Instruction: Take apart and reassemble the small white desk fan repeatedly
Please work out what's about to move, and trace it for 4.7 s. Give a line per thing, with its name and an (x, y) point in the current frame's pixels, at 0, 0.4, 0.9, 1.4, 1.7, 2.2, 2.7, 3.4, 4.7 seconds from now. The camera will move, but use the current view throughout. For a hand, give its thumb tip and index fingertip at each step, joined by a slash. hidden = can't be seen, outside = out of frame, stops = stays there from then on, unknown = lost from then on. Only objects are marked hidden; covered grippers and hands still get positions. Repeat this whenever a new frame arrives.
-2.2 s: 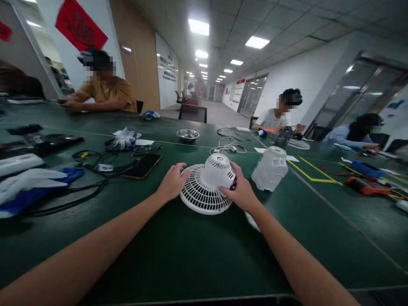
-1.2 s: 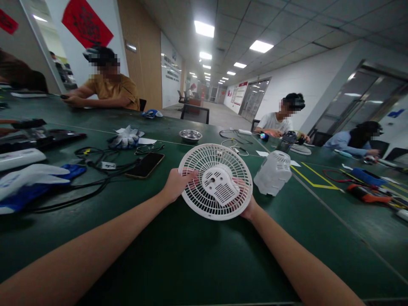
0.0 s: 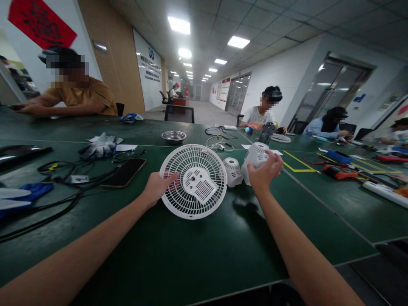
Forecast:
stack of white motor covers: (256, 163) (254, 159) (261, 154) (238, 153) (251, 155) (246, 157) (253, 158) (258, 157) (254, 165)
right hand: (251, 164)/(264, 152) (245, 169)/(265, 162) (249, 162)/(269, 160) (230, 167)/(246, 159) (243, 162)/(260, 157) (240, 165)/(256, 159) (251, 163)/(266, 157) (256, 158)/(277, 150) (222, 171)/(226, 175)

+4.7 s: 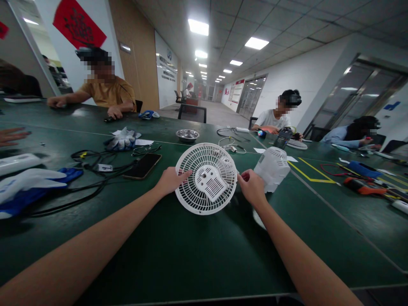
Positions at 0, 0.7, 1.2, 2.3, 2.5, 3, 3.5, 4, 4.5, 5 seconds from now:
white fan grille with motor: (206, 178) (211, 172) (206, 184) (202, 191) (203, 191) (203, 193) (203, 194) (203, 195) (201, 201) (199, 206)
white vented motor cover: (227, 168) (227, 168) (227, 168) (229, 168) (234, 165) (223, 163) (216, 169) (215, 174) (214, 179) (214, 180)
left hand: (193, 172)/(189, 178) (182, 160)/(189, 178) (176, 156)/(190, 173) (188, 169)/(190, 166) (192, 174)/(196, 167) (200, 188)/(203, 171) (201, 189)/(204, 172) (201, 188)/(202, 170) (202, 192)/(204, 177) (204, 194)/(204, 180)
right hand: (236, 173)/(239, 177) (230, 173)/(225, 173) (224, 184)/(231, 179) (230, 177)/(238, 163) (243, 168)/(245, 165) (236, 173)/(237, 164) (224, 184)/(231, 165) (222, 187)/(226, 165) (219, 195)/(222, 169) (217, 195)/(221, 167)

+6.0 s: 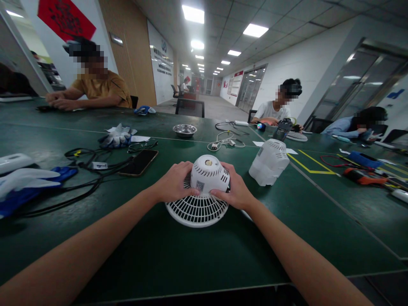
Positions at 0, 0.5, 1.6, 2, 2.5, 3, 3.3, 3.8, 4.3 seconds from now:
white fan grille with motor: (197, 201) (203, 196) (203, 195) stops
white vented motor cover: (210, 176) (207, 176) (207, 177) (205, 177) (202, 174) (204, 174) stops
left hand: (199, 191)/(201, 169) (201, 202)/(196, 154) (203, 199)/(202, 160) (200, 199)/(201, 159) (197, 196)/(193, 151) (197, 196)/(194, 152) (197, 196)/(197, 154) (199, 196)/(199, 155) (201, 195)/(202, 156)
right hand: (212, 193)/(219, 162) (217, 198)/(217, 162) (218, 198)/(213, 163) (216, 198)/(214, 162) (216, 186)/(215, 162) (213, 193)/(218, 158) (213, 195)/(220, 157) (211, 198)/(220, 157) (214, 196)/(217, 161)

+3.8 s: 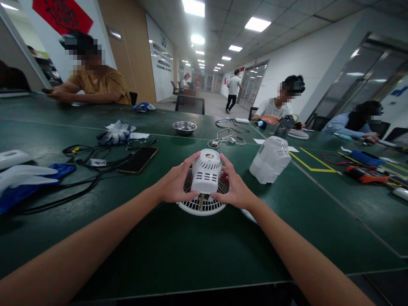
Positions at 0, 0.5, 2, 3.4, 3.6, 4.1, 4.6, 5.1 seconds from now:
white fan grille with motor: (203, 191) (203, 190) (201, 179) (209, 171) (209, 171) (203, 168) stops
white vented motor cover: (207, 172) (207, 172) (212, 163) (225, 164) (241, 155) (246, 166) stops
stack of white motor covers: (270, 160) (270, 160) (270, 160) (270, 160) (270, 160) (277, 157) (268, 153) (280, 140)
left hand: (199, 193)/(199, 152) (201, 192)/(202, 153) (185, 160)/(183, 158) (194, 168)/(191, 169) (193, 169)/(192, 170) (190, 168)/(188, 167) stops
right hand: (212, 196)/(220, 154) (214, 194)/(218, 158) (217, 176)/(226, 150) (229, 165)/(229, 157) (236, 165)/(249, 151) (254, 160)/(263, 147) (256, 164)/(276, 158) (261, 153)/(284, 151)

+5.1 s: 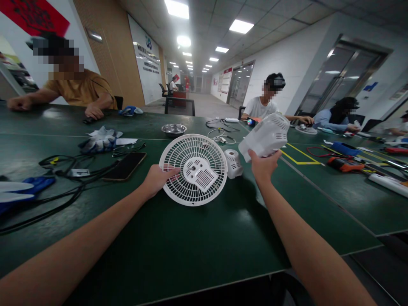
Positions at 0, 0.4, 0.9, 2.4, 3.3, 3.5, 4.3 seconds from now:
white vented motor cover: (233, 163) (233, 163) hidden hidden (228, 160) (227, 159) (222, 159)
stack of white motor covers: (265, 137) (240, 144) (260, 148) hidden (259, 155) stops
right hand: (249, 151)/(270, 147) (230, 159)/(245, 153) (253, 156)/(269, 152) unknown

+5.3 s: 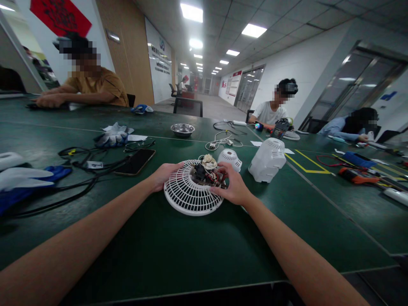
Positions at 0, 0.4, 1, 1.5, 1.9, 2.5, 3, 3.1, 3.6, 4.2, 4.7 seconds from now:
white fan grille with motor: (195, 186) (195, 187) (195, 187) (196, 187) (195, 189) (194, 192) stops
white vented motor cover: (229, 162) (228, 162) (227, 162) (226, 153) (207, 162) (205, 169) stops
left hand: (185, 165)/(188, 167) (185, 166)/(187, 168) (185, 164)/(185, 161) (186, 170)/(190, 163) (187, 171)/(193, 169) (187, 174)/(195, 167) (197, 184)/(196, 169) (197, 184)/(196, 168) stops
right hand: (211, 189)/(217, 165) (233, 168)/(239, 154) (228, 172)/(235, 157) (236, 158)/(238, 153) (213, 176)/(223, 156) (212, 182)/(218, 160) (212, 184)/(216, 159) (212, 184)/(215, 159) (212, 184)/(214, 159) stops

